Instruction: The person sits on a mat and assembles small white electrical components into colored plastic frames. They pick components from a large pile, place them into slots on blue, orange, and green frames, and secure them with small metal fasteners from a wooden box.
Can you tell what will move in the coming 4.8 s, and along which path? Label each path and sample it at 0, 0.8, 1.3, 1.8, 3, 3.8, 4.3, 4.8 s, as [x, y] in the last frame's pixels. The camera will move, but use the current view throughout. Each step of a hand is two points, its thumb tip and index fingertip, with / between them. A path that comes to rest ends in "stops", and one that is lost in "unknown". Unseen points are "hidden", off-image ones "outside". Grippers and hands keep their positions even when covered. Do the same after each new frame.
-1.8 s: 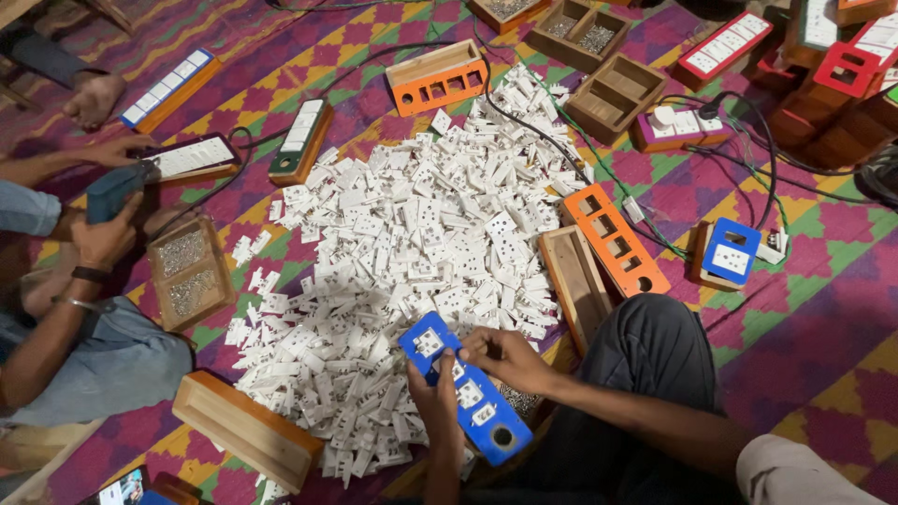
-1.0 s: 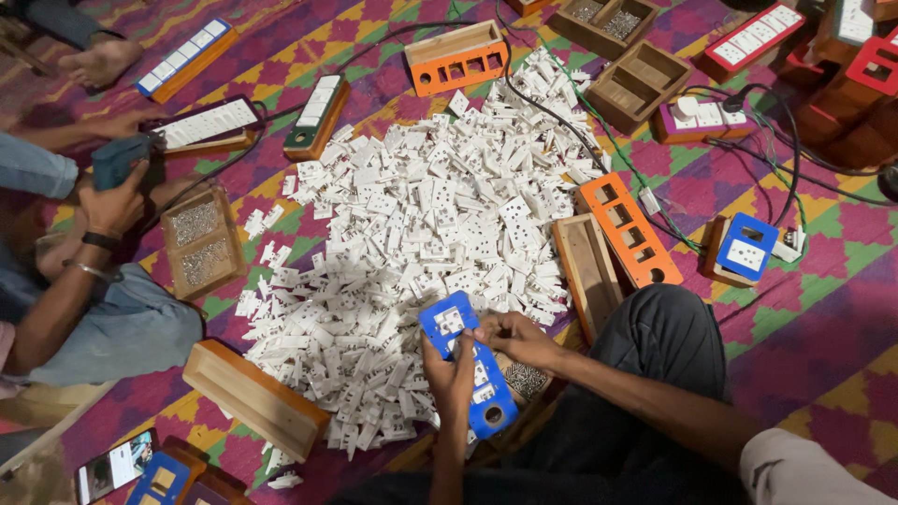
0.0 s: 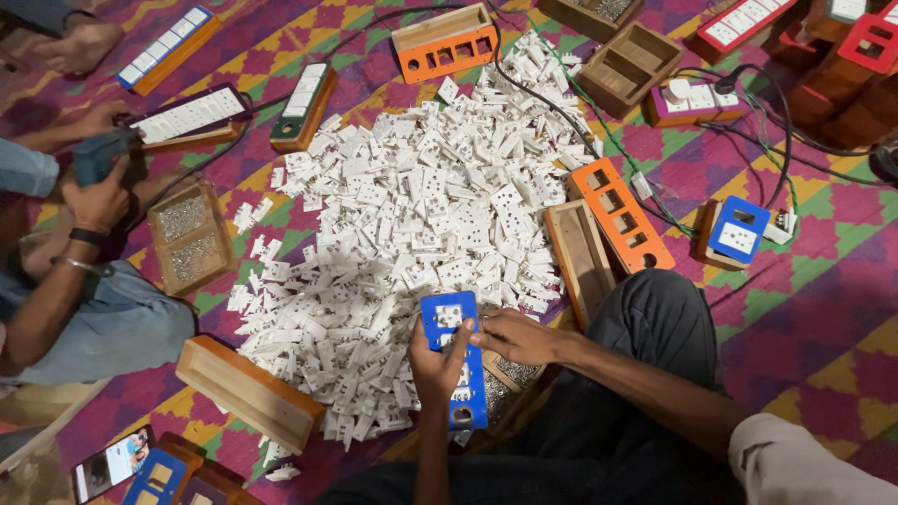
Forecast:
blue faceplate with white sockets and switches: [455, 361] [468, 374] [466, 370] [468, 374] [465, 355] [433, 359] [427, 356] [423, 343]
long wooden box with orange sides: [579, 261] [579, 261] [579, 261] [579, 261] [579, 261] [579, 261] [571, 258] [552, 262]
left hand: [467, 321]/[456, 312] [451, 321]/[453, 317] [469, 320]/[461, 315] [474, 321]/[464, 317] [437, 317]/[456, 313] [400, 323]/[418, 319] [377, 335]/[406, 318] [378, 324]/[418, 302]
right hand: [473, 339]/[478, 342] [473, 328]/[479, 342] [475, 331]/[495, 346] [479, 324]/[494, 348] [468, 322]/[458, 322] [478, 272]/[468, 260] [527, 259]/[557, 228] [528, 286]/[568, 231]

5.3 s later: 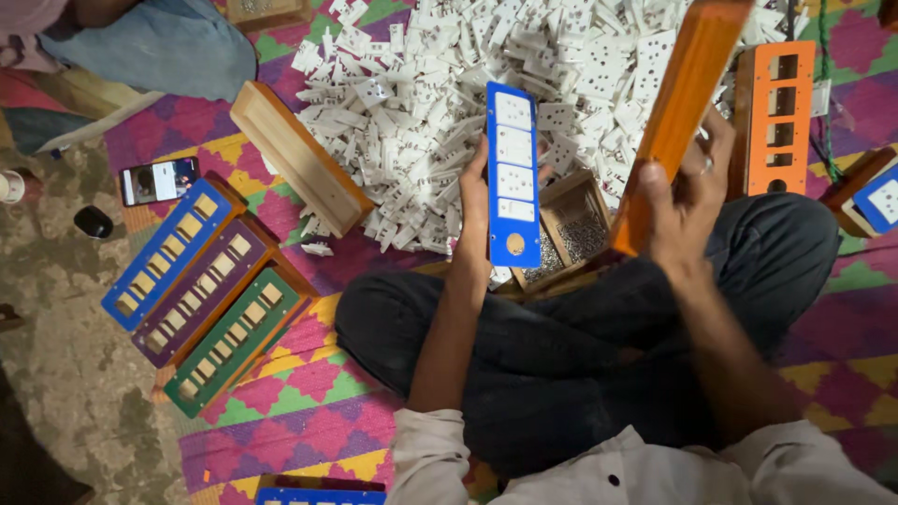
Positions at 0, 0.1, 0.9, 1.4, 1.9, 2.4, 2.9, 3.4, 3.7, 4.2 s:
blue faceplate with white sockets and switches: [514, 175] [517, 174] [502, 186] [499, 185] [516, 209] [513, 208] [527, 180] [509, 191] stops
long wooden box with orange sides: [679, 123] [650, 137] [636, 110] [645, 120] [589, 156] [580, 148] [700, 132] [695, 143] stops
left hand: [483, 140]/[526, 135] [484, 138]/[524, 130] [476, 144]/[515, 133] [481, 143]/[514, 148] [507, 150]/[535, 162] [500, 150]/[536, 160] [545, 168]/[529, 146] [528, 174]/[504, 145] [520, 177]/[489, 140] [519, 178]/[491, 144]
right hand: [619, 171]/[629, 141] [599, 186]/[609, 158] [625, 141]/[650, 95] [607, 172]/[621, 145] [577, 198]/[592, 167] [581, 185]/[603, 165] [626, 163]/[643, 139] [521, 261]/[514, 253] [526, 259]/[519, 255] [542, 269]/[540, 266]

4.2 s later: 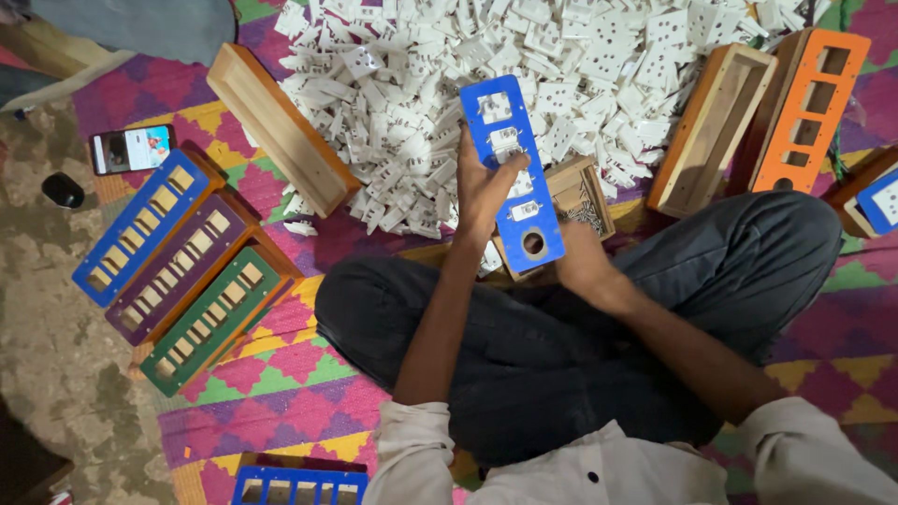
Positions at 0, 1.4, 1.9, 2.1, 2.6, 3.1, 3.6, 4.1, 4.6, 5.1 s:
blue faceplate with white sockets and switches: [512, 173] [535, 190] [522, 182] [529, 182] [549, 195] [552, 194] [520, 178] [526, 189] [543, 196] [546, 199]
left hand: [524, 156]/[496, 117] [549, 180]/[542, 156] [536, 174]/[524, 127] [547, 178]/[539, 137] [566, 198]/[569, 151] [568, 199]/[571, 144] [534, 172]/[528, 126] [541, 182]/[537, 142] [559, 195]/[548, 138] [562, 197]/[565, 149]
right hand: [541, 251]/[539, 247] [563, 173]/[569, 153] [581, 225]/[588, 214] [572, 230]/[576, 219] [592, 147]/[590, 144] [616, 129]/[598, 123] [550, 251]/[546, 240] [571, 176]/[575, 174] [586, 145]/[581, 141] [579, 144]/[587, 132]

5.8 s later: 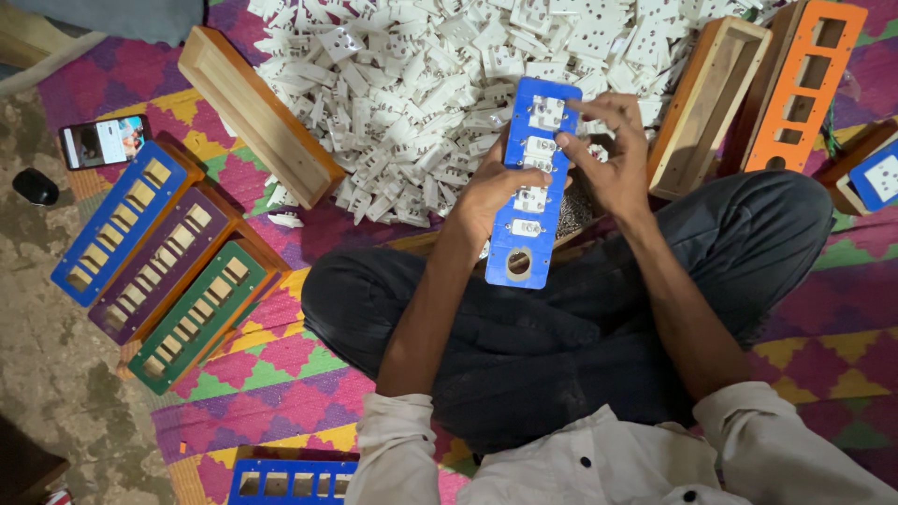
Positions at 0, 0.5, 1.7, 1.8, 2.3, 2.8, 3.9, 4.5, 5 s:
blue faceplate with white sockets and switches: [533, 182] [509, 167] outside hidden hidden hidden hidden hidden hidden
long wooden box with orange sides: [707, 108] [707, 108] outside hidden hidden hidden hidden hidden hidden
orange faceplate with cutouts: [805, 87] [805, 87] [805, 87] [805, 87] [801, 58] [731, 54] [500, 37] [564, 55] [499, 48]
long wooden box with orange sides: [768, 84] [768, 84] [768, 84] [768, 84] [773, 32] [684, 48] [693, 76] stops
left hand: [546, 180]/[541, 122] [503, 139]/[501, 86] [516, 115]/[524, 112] [519, 119]/[527, 118] [560, 142]/[561, 141] [558, 140]/[559, 138] [465, 100]/[470, 63] [473, 136]/[524, 105] [534, 118]/[514, 88]
right hand: [561, 139]/[574, 126] [560, 139]/[563, 113] outside outside [750, 60]/[804, 30] [689, 67]/[759, 7] outside [537, 141]/[534, 161] [565, 199]/[579, 187]

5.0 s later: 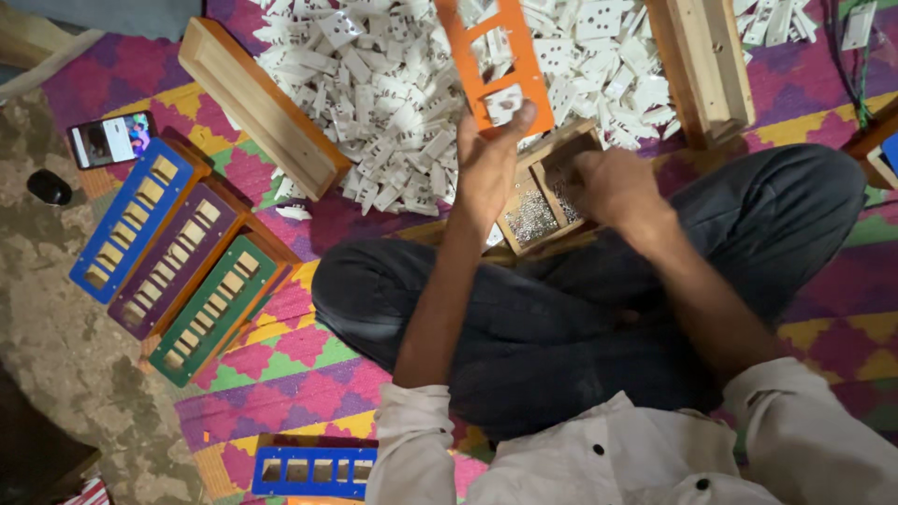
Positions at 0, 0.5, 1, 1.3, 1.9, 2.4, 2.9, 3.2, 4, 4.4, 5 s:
orange faceplate with cutouts: [490, 35] [534, 50] [540, 54] [546, 61] [480, 55] [538, 39] [564, 30] [582, 22] [533, 18] [499, 22] [448, 69]
white square socket module: [504, 105] [540, 126] [546, 128] [554, 130] [505, 113] [541, 114] [546, 110] [559, 109] [531, 108] [521, 105] [493, 127]
left hand: [532, 106]/[512, 75] [564, 136]/[550, 106] [567, 140]/[556, 109] [572, 148]/[558, 120] [525, 121]/[508, 100] [553, 126]/[547, 110] [556, 128]/[557, 106] [565, 129]/[567, 110] [542, 123]/[531, 98] [535, 124]/[511, 84] [501, 103]/[479, 101]
right hand: [568, 188]/[582, 175] [593, 162]/[587, 156] [582, 127]/[571, 115] [584, 108]/[575, 108] [526, 239]/[522, 207] [569, 120]/[562, 110] [577, 121]/[577, 108] [590, 121]/[587, 102] [563, 132]/[571, 113] [568, 117]/[577, 102] [593, 58]/[601, 35]

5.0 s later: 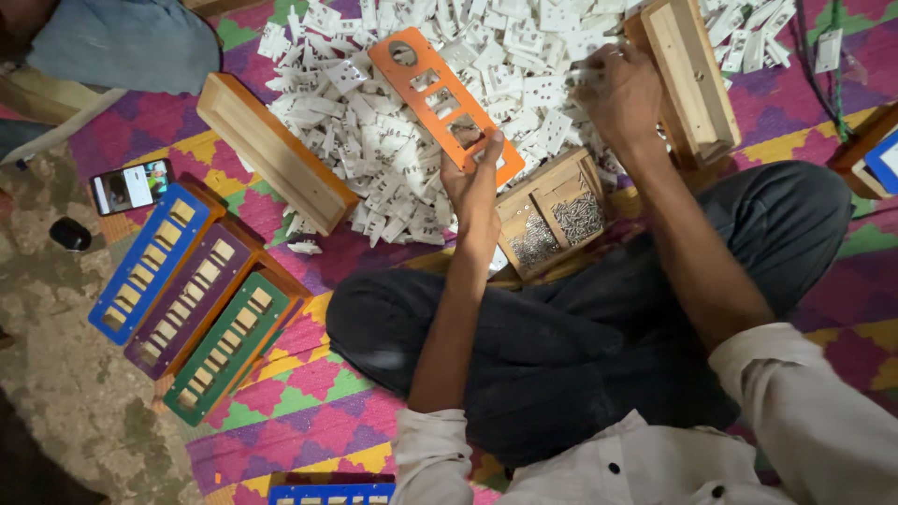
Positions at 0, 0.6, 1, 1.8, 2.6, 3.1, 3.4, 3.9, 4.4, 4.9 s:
orange faceplate with cutouts: [446, 108] [557, 97] [566, 103] [520, 92] [541, 100] [541, 105] [531, 104] [497, 107] [530, 109] [508, 108]
white square socket module: [491, 159] [541, 182] [538, 182] [528, 181] [539, 189] [535, 189] [529, 185] [519, 180] stops
white rectangular switch module: hidden [545, 143] [547, 148] [520, 143] [536, 151] [535, 154] [526, 151] [506, 145] [527, 155] [513, 149]
left hand: [498, 136]/[477, 135] [559, 172]/[531, 114] [558, 170]/[547, 133] [540, 160]/[517, 119] [551, 170]/[537, 137] [551, 168]/[540, 136] [538, 164]/[526, 140] [522, 157]/[504, 131] [537, 166]/[519, 143] [520, 164]/[518, 143]
right hand: [584, 90]/[590, 69] [571, 147]/[561, 137] [583, 162]/[566, 109] [579, 207]/[576, 195] [561, 150]/[548, 142] [586, 127]/[557, 160] [560, 179]/[572, 189] [537, 251]/[535, 239] [548, 159]/[542, 152] [533, 172]/[544, 157]

